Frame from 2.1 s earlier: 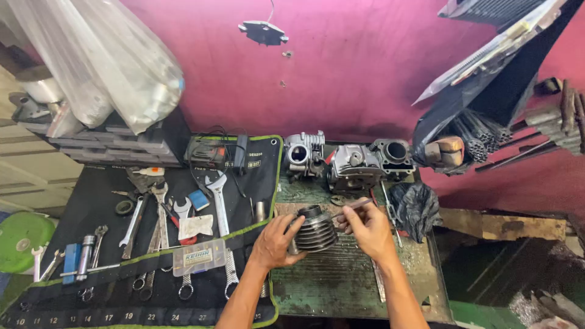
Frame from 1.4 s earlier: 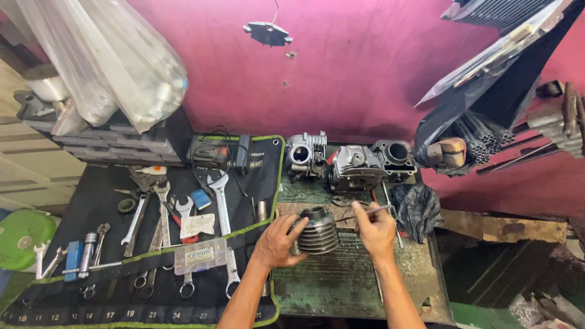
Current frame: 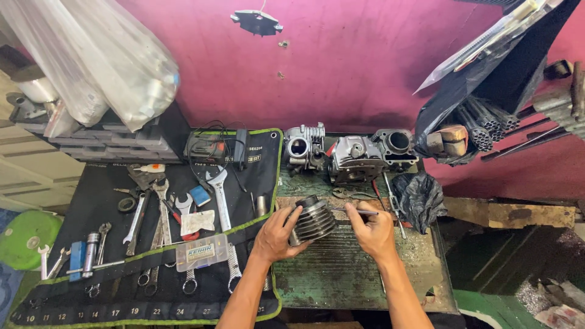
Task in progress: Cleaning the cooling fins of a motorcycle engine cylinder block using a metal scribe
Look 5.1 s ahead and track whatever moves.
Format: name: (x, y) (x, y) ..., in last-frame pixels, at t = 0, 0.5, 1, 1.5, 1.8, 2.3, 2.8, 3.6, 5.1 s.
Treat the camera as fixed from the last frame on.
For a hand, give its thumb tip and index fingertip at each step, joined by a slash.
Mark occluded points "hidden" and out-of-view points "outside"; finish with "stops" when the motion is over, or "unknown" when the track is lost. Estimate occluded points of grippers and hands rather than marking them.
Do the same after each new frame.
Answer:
thin metal scribe: (358, 212) (354, 213) (357, 214) (353, 207) (360, 210) (356, 228) (360, 206) (348, 222) (336, 234)
right hand: (349, 207)/(359, 227) (349, 216)/(350, 218) (351, 218)/(349, 216) (339, 209)/(343, 215) (346, 201)/(351, 217) (342, 221)/(337, 221) (354, 201)/(344, 206) (336, 217)/(333, 220) (327, 228)/(323, 224)

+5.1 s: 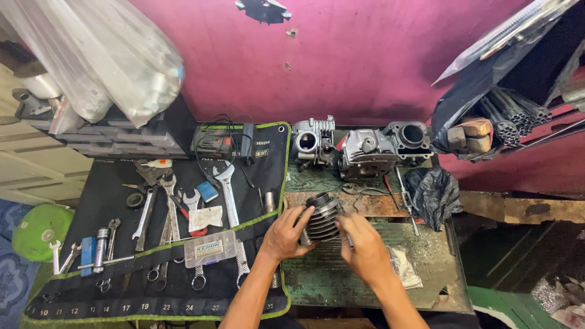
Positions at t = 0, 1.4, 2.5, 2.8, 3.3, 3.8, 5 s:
thin metal scribe: (347, 234) (361, 216) (373, 200) (380, 201) (363, 204) (373, 202) (364, 197)
right hand: (339, 227)/(334, 224) (349, 208)/(348, 214) (374, 193)/(364, 199) (372, 195)/(363, 201) (368, 198)/(357, 202) (363, 198)/(361, 207) (362, 189)/(355, 198)

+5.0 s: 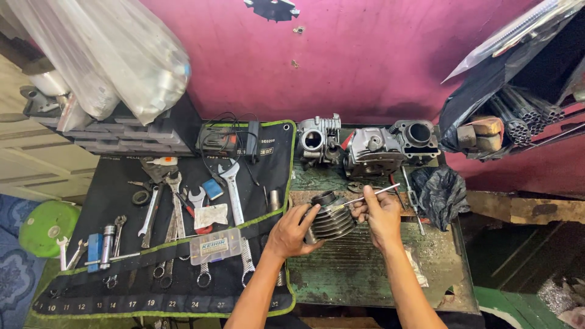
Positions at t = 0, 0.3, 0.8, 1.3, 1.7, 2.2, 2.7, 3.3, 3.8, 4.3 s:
right hand: (367, 188)/(360, 197) (368, 190)/(360, 197) (352, 201)/(357, 204) (359, 188)/(360, 205) (356, 187)/(354, 205) (359, 192)/(361, 190) (366, 190)/(365, 187) (368, 189)/(362, 186) (374, 190)/(369, 189) (357, 202)/(357, 204)

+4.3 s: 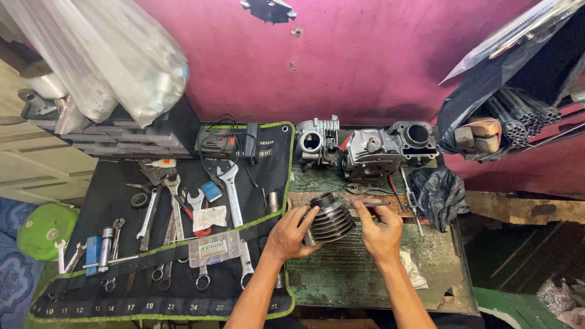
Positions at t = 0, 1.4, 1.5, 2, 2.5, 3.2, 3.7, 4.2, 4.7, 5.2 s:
thin metal scribe: (369, 205) (373, 207) (369, 206) (368, 203) (377, 203) (403, 215) (374, 210) (369, 211) (377, 205) (371, 219)
right hand: (356, 203)/(356, 206) (358, 210)/(355, 210) (355, 210)/(355, 211) (352, 202)/(363, 215) (360, 194)/(367, 222) (372, 206)/(371, 224) (353, 209)/(355, 222) (348, 211)/(347, 218) (362, 202)/(358, 209) (352, 211)/(362, 229)

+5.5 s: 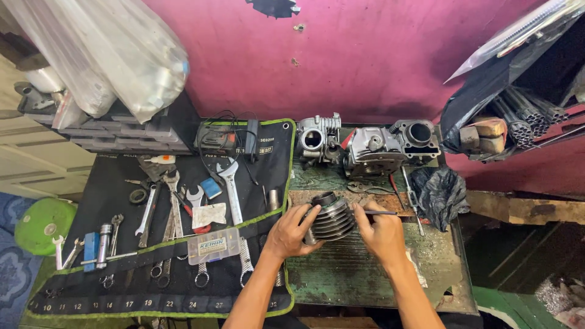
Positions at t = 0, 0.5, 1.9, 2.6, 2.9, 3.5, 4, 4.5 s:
thin metal scribe: (375, 213) (399, 216) (374, 209) (369, 211) (373, 208) (383, 214) (369, 215) (413, 251)
right hand: (355, 208)/(364, 221) (377, 209)/(376, 217) (351, 212)/(348, 218) (346, 211)/(348, 223) (349, 208)/(349, 213) (354, 213)/(358, 217) (352, 209)/(360, 220) (397, 241)/(396, 241)

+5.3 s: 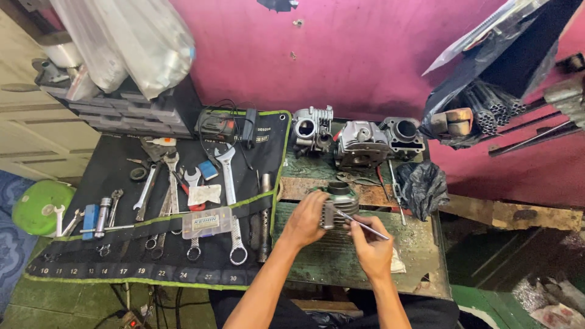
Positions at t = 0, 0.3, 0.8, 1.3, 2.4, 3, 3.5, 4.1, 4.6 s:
thin metal scribe: (361, 225) (373, 225) (358, 226) (350, 227) (355, 234) (361, 236) (365, 230) (362, 233) (363, 220)
left hand: (328, 227)/(327, 194) (330, 225)/(330, 194) (331, 216)/(329, 185) (335, 216)/(329, 184) (332, 218)/(328, 186) stops
right hand: (353, 224)/(352, 220) (371, 224)/(366, 218) (355, 229)/(352, 216) (345, 229)/(343, 216) (347, 231)/(346, 237) (350, 226)/(343, 230) (357, 224)/(351, 224) (352, 226)/(355, 238) (357, 215)/(350, 212)

